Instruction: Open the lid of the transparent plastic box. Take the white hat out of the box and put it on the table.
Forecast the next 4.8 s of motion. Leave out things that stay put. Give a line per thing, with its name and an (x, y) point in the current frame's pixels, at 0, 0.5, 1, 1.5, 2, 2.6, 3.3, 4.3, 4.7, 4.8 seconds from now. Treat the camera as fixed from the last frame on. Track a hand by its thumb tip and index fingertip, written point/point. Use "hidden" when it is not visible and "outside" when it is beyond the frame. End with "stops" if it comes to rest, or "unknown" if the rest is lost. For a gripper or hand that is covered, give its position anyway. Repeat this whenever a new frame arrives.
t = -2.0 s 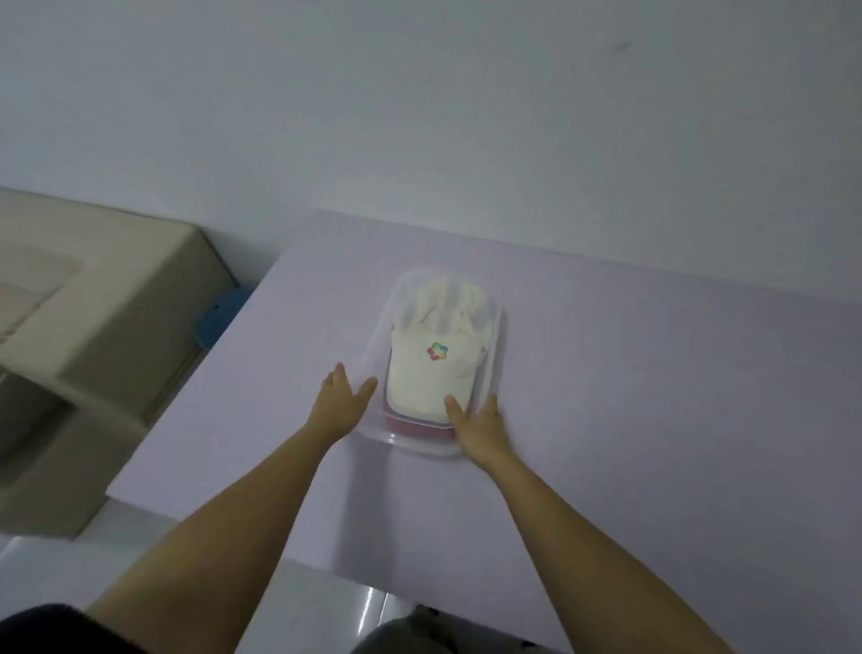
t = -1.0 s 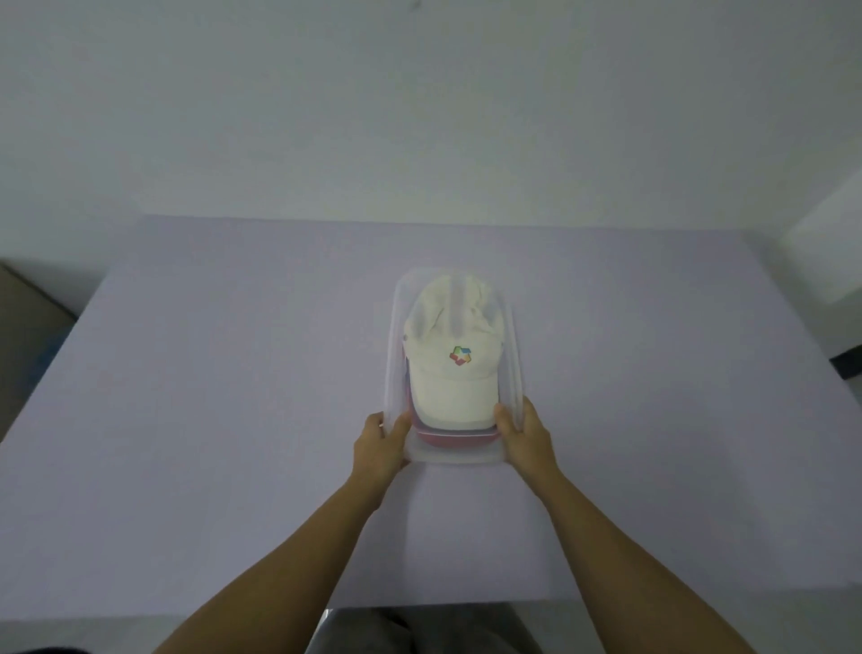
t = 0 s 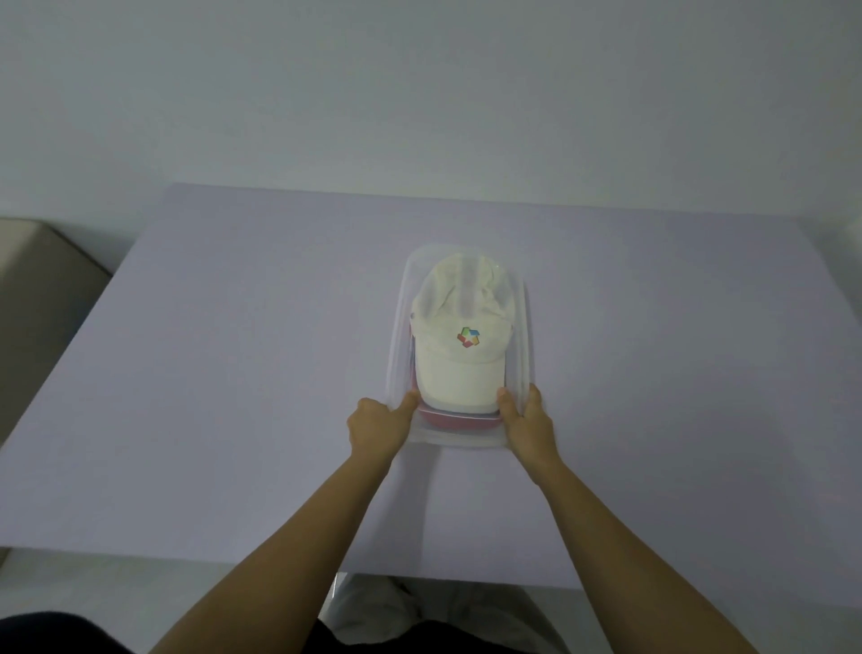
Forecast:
transparent plastic lid: (459, 345) (462, 331) (312, 320) (324, 352) stops
white cap with colorful logo: (463, 334) (463, 334) (463, 334) (463, 334) (463, 334) (461, 323) (599, 290) (581, 281) stops
red cap with black patch: hidden hidden (456, 421) (456, 421) (456, 421) (456, 421) (456, 421) (463, 338) (460, 304) (464, 293)
left hand: (413, 389)/(389, 421) (409, 374)/(383, 387) (251, 371)/(231, 372) (262, 391)/(244, 388) (319, 342)/(306, 327) (398, 346)/(389, 329) (399, 347)/(390, 330) (399, 346)/(388, 328) (400, 322)/(406, 321) (399, 294)/(408, 305)
right hand: (502, 388)/(527, 381) (509, 364)/(524, 352) (342, 365)/(381, 331) (350, 404)/(362, 366) (409, 360)/(399, 326) (484, 388)/(464, 327) (622, 353)/(595, 305) (493, 411)/(454, 357) (501, 350)/(462, 308) (513, 343)/(473, 308)

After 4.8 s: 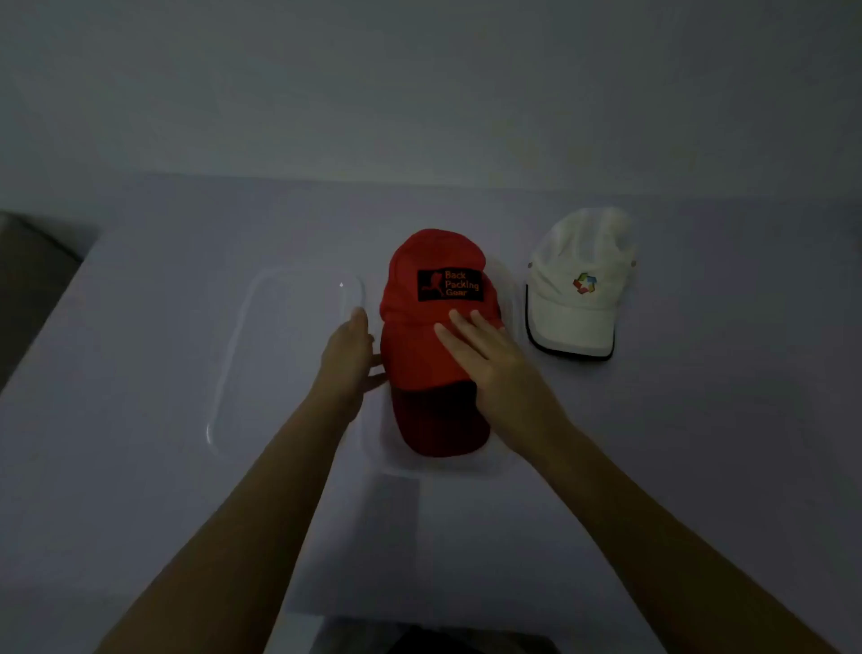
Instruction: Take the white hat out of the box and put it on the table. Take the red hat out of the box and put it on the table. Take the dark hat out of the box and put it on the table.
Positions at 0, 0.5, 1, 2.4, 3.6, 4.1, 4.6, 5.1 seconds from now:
red cap with black patch: (438, 307) (613, 372) (724, 445) (745, 410) stops
dark cap with maroon brim: (439, 415) (439, 415) (439, 415) (450, 371) (639, 430) (635, 404) (673, 401) (665, 390)
left hand: (361, 309)/(376, 319) (561, 327)/(576, 348) (727, 406)/(664, 381) (431, 353)/(405, 344) (599, 386)/(574, 387) (559, 388)/(578, 397) (598, 378)/(626, 381) (594, 352)/(594, 371)
right hand: (493, 369)/(446, 326) (715, 374)/(699, 348) (773, 432)/(774, 413) (454, 360)/(480, 322) (685, 404)/(646, 420) (688, 409)/(650, 412) (733, 405)/(688, 397) (716, 391)/(675, 387)

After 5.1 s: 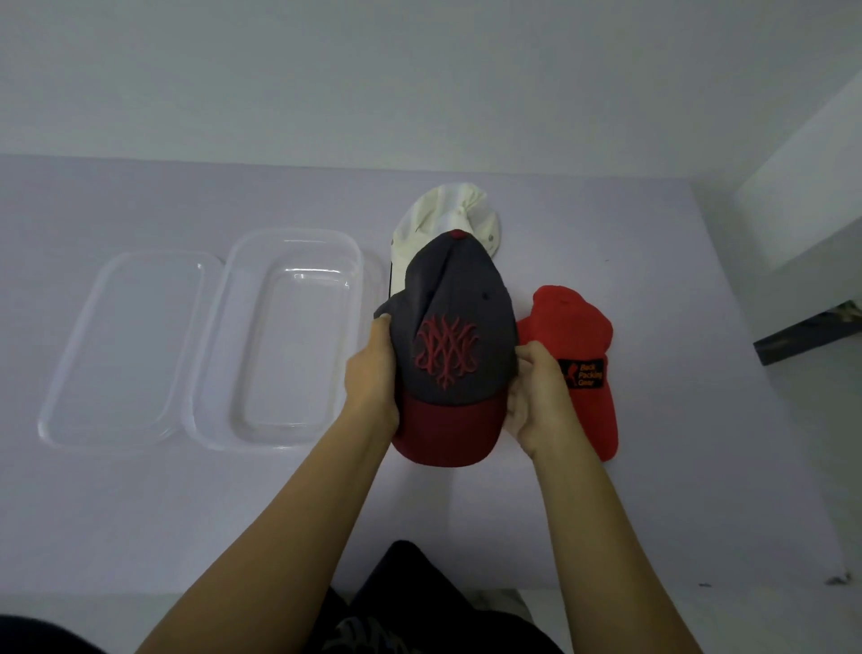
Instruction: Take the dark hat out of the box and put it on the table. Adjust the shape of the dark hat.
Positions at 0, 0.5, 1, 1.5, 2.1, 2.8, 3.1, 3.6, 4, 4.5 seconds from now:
dark cap with maroon brim: (450, 349) (447, 348) (458, 353) (461, 355) (441, 387) (452, 383) (461, 411) (448, 417) (446, 412) (441, 410)
left hand: (391, 317)/(409, 337) (392, 308)/(413, 319) (407, 351)/(442, 355) (386, 341)/(422, 357) (432, 327)/(422, 345) (433, 310)/(425, 348) (401, 283)/(422, 324) (413, 307)/(421, 340) (409, 334)/(412, 356) (402, 334)/(410, 354)
right hand: (506, 349)/(479, 348) (514, 334)/(481, 341) (512, 352)/(476, 360) (534, 346)/(501, 347) (493, 351)/(504, 315) (483, 366)/(487, 344) (478, 366)/(502, 347) (494, 343)/(492, 364) (485, 357)/(483, 376) (478, 351)/(471, 357)

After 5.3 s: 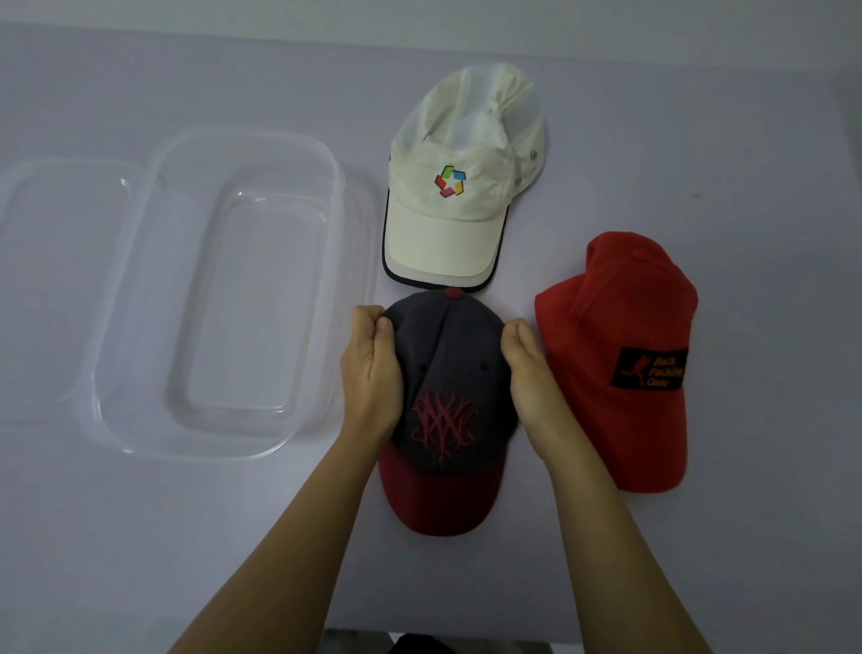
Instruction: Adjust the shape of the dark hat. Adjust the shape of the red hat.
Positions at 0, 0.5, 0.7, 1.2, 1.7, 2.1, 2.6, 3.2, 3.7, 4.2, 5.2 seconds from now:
red cap with black patch: (626, 360) (626, 360) (626, 360) (626, 360) (626, 360) (626, 360) (626, 360) (626, 360) (626, 360) (626, 360) (714, 314)
dark cap with maroon brim: (446, 410) (445, 412) (445, 413) (447, 430) (443, 428) (438, 425) (438, 424) (438, 426) (439, 422) (438, 404) (438, 404)
left hand: (377, 319)/(395, 331) (374, 319)/(392, 338) (379, 323)/(393, 343) (374, 335)/(379, 356) (384, 324)/(381, 358) (391, 315)/(388, 349) (378, 310)/(379, 344) (408, 301)/(398, 337) (404, 377)/(368, 331) (422, 381)/(380, 320) (658, 420)/(741, 360)
right hand: (501, 323)/(503, 353) (495, 312)/(474, 326) (495, 311)/(480, 308) (502, 317)/(462, 323) (504, 336)/(476, 340) (494, 331)/(478, 342) (496, 325)/(486, 349) (472, 315)/(483, 346) (456, 407)/(514, 353) (499, 427)/(563, 360) (759, 417)/(838, 332)

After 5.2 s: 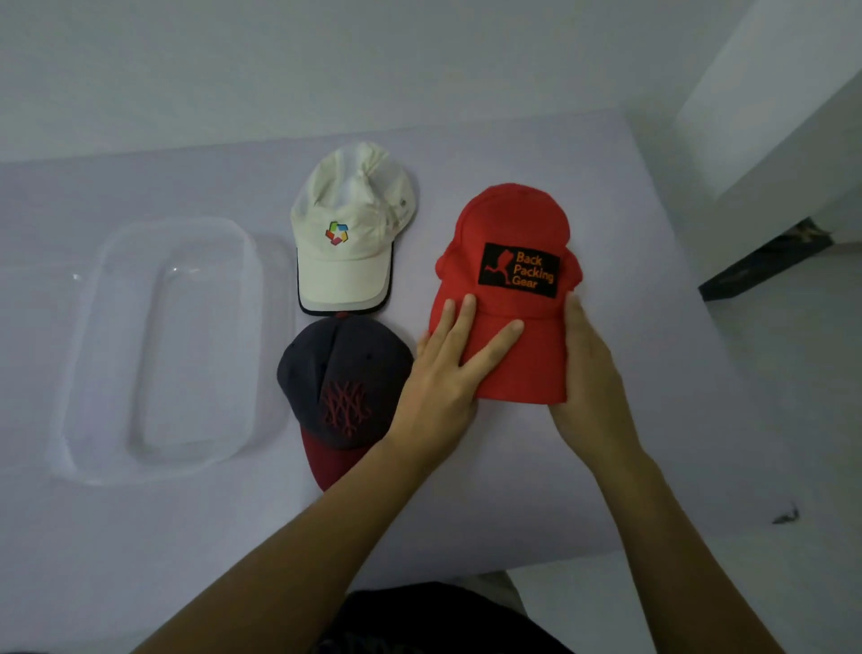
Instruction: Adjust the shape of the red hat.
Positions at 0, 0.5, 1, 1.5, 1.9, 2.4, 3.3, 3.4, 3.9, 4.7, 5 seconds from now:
red cap with black patch: (508, 293) (508, 277) (481, 295) (474, 311) (489, 329) (468, 358) (504, 407) (512, 411) (509, 400) stops
left hand: (475, 369)/(509, 317) (497, 368)/(454, 278) (461, 367)/(425, 295) (439, 402)/(403, 304) (416, 260)/(414, 228) (431, 262)/(456, 262) (476, 299)/(493, 328) (480, 303)/(487, 347) (463, 314)/(468, 353) (476, 300)/(478, 337) (498, 309)/(502, 320)
right hand: (538, 353)/(574, 289) (505, 349)/(547, 283) (492, 366)/(527, 296) (507, 381)/(513, 309) (514, 415)/(505, 350) (548, 363)/(579, 289) (520, 340)/(508, 326) (538, 321)/(514, 334) (545, 321)/(546, 359) (528, 307)/(542, 341) (512, 325)/(517, 331)

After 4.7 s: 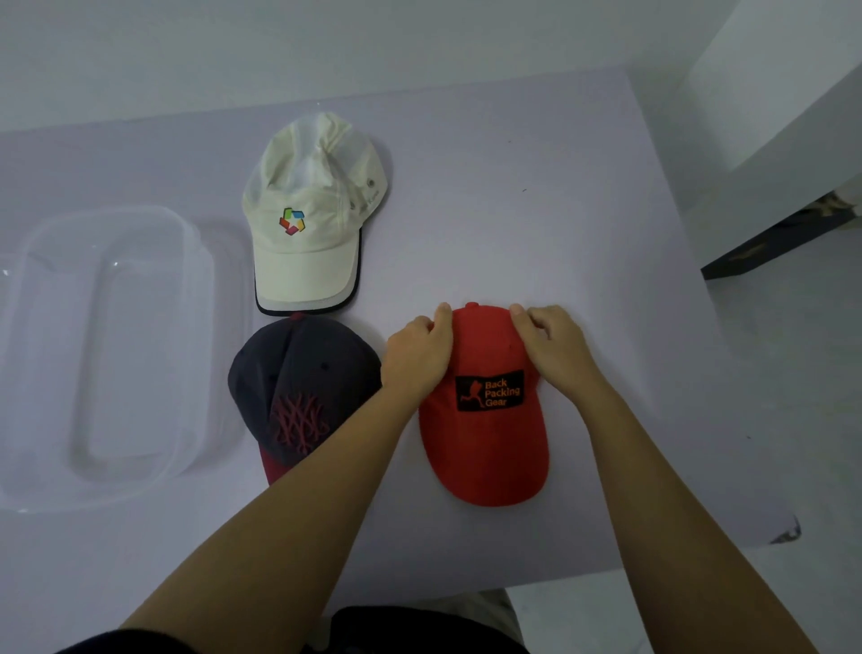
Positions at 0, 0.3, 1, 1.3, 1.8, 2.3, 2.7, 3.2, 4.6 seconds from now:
red cap with black patch: (485, 402) (481, 406) (498, 383) (494, 381) (491, 377) (477, 371) (474, 384) (474, 381) (473, 377)
left hand: (448, 301)/(451, 341) (472, 310)/(479, 321) (446, 324)/(449, 345) (447, 308)/(453, 329) (444, 279)/(458, 312) (421, 270)/(417, 319) (448, 294)/(454, 301) (433, 289)/(435, 307) (429, 285)/(434, 302)
right hand: (507, 308)/(523, 346) (487, 330)/(495, 333) (528, 280)/(507, 286) (538, 271)/(515, 278) (529, 264)/(502, 272) (508, 263)/(486, 281) (511, 279)/(490, 307) (513, 304)/(494, 329) (502, 320)/(487, 317)

